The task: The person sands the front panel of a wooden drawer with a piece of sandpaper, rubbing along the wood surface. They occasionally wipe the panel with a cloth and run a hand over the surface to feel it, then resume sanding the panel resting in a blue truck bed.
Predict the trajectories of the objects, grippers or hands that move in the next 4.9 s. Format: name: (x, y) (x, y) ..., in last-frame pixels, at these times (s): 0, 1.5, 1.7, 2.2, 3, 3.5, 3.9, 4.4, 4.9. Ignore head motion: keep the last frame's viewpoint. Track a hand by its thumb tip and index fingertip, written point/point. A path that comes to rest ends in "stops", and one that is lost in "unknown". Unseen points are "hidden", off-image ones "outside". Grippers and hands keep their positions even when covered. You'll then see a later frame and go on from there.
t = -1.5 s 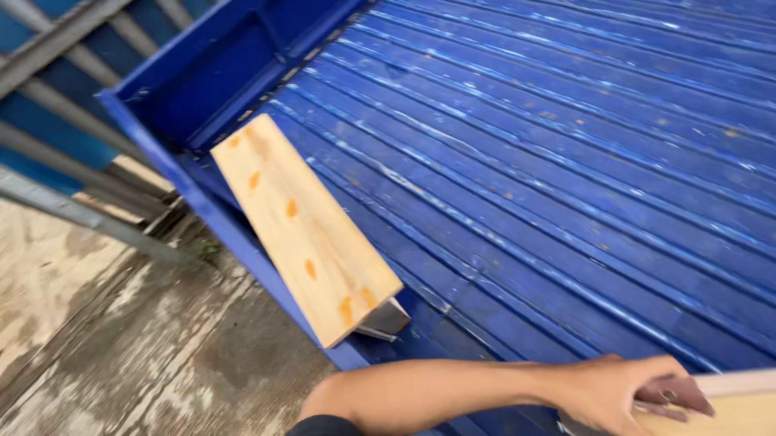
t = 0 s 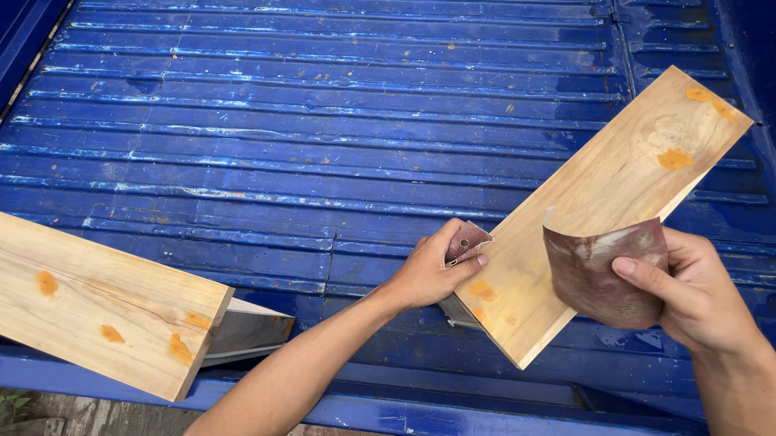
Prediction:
small folded brown sandpaper: (467, 242) (450, 277) (437, 251) (415, 227) (492, 234) (640, 248) (595, 264) (623, 272) (608, 281)
large worn maroon sandpaper sheet: (604, 272) (661, 361) (603, 359) hidden hidden hidden hidden hidden hidden
left hand: (486, 258)/(481, 238) (485, 282)/(466, 249) (464, 271)/(447, 233) (419, 233)/(428, 212) (473, 258)/(484, 245) (486, 290)/(500, 240) (487, 296)/(508, 259) stops
right hand: (617, 262)/(599, 241) (645, 364)/(642, 356) (597, 358)/(590, 351) (596, 419)/(589, 410) (505, 275)/(474, 224) (621, 258)/(626, 225) (602, 281)/(593, 264) (605, 283)/(598, 265) (601, 289)/(593, 272)

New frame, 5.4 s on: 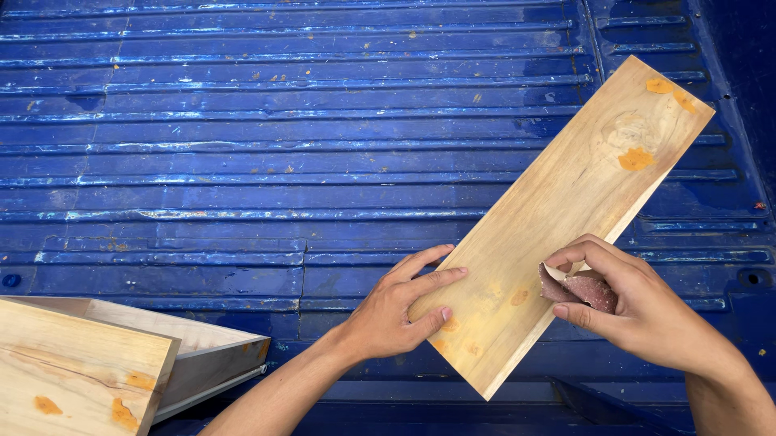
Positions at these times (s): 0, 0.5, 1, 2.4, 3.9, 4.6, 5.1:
small folded brown sandpaper: (576, 287) (519, 306) (484, 338) (469, 351) (527, 262) (526, 269) (532, 269)
left hand: (443, 313)/(464, 273) (447, 314)/(439, 278) (454, 344)/(448, 319) (468, 374)/(446, 353) (432, 303)/(436, 281) (446, 312)/(444, 273) (445, 311)/(445, 274)
right hand: (556, 310)/(552, 270) (514, 314)/(514, 292) (486, 316)/(503, 293) (463, 348)/(458, 350) (525, 270)/(522, 247) (524, 281)/(524, 260) (534, 286)/(525, 267)

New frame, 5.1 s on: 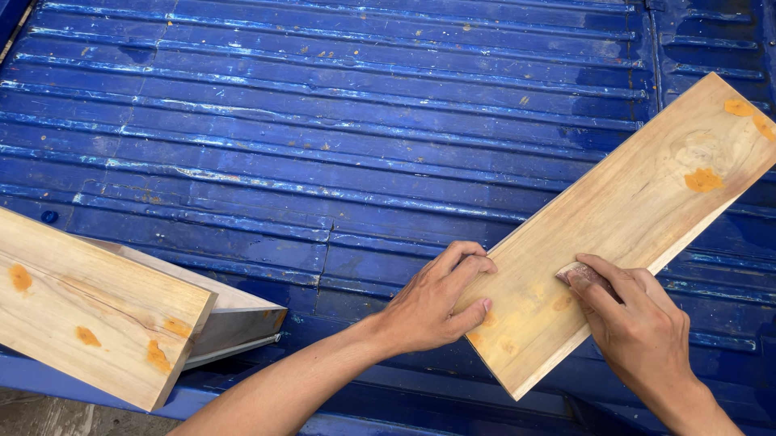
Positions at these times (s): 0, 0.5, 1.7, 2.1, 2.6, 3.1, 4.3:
small folded brown sandpaper: (580, 276) (554, 351) (558, 357) (556, 364) (563, 355) (569, 352) (553, 371)
right hand: (578, 293)/(572, 274) (552, 373)/(544, 349) (548, 379)/(532, 356) (548, 380)/(527, 355) (545, 379)/(530, 355) (547, 380)/(532, 357) (538, 382)/(524, 358)

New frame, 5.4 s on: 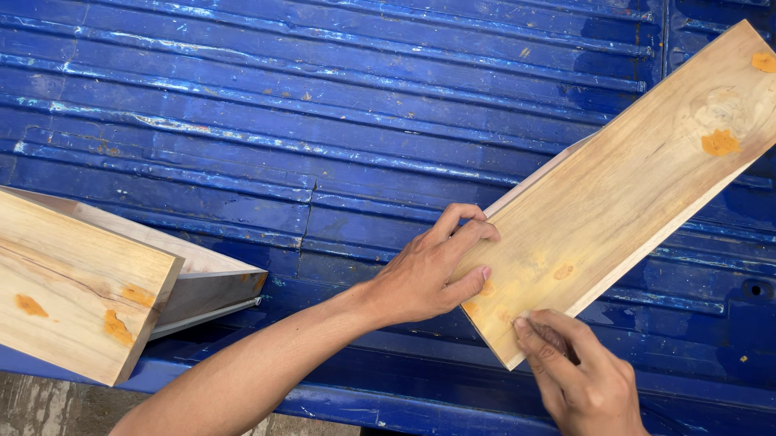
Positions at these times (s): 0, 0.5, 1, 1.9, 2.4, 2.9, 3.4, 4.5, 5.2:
small folded brown sandpaper: (543, 332) (559, 318) (534, 342) (542, 330) (495, 367) (627, 220) (620, 225) (597, 218) (589, 231)
left hand: (485, 274)/(492, 236) (485, 274)/(492, 235) (485, 275)/(492, 236) (484, 274)/(491, 235) (485, 272)/(492, 235) outside/(518, 390) (502, 404)/(526, 389) (489, 322)/(511, 311) (483, 298)/(493, 229)
right hand: (524, 344)/(514, 320) (532, 349)/(520, 318) (538, 355)/(512, 318) (532, 354)/(511, 324) (517, 370)/(492, 348) (629, 240)/(620, 217) (619, 240)/(606, 218) (602, 233)/(586, 211) (594, 251)/(585, 229)

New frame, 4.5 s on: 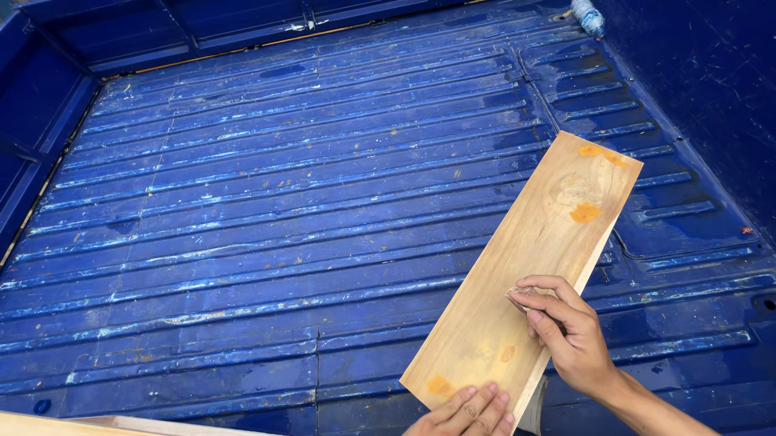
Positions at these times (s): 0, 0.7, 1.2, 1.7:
small folded brown sandpaper: (524, 302) (526, 313) (546, 312) hidden
left hand: (488, 425)/(502, 407) (464, 403)/(449, 336) (466, 410)/(451, 344) (449, 391)/(449, 353)
right hand: (533, 312)/(514, 299) (538, 329)/(522, 312) (553, 315)/(537, 306) unknown

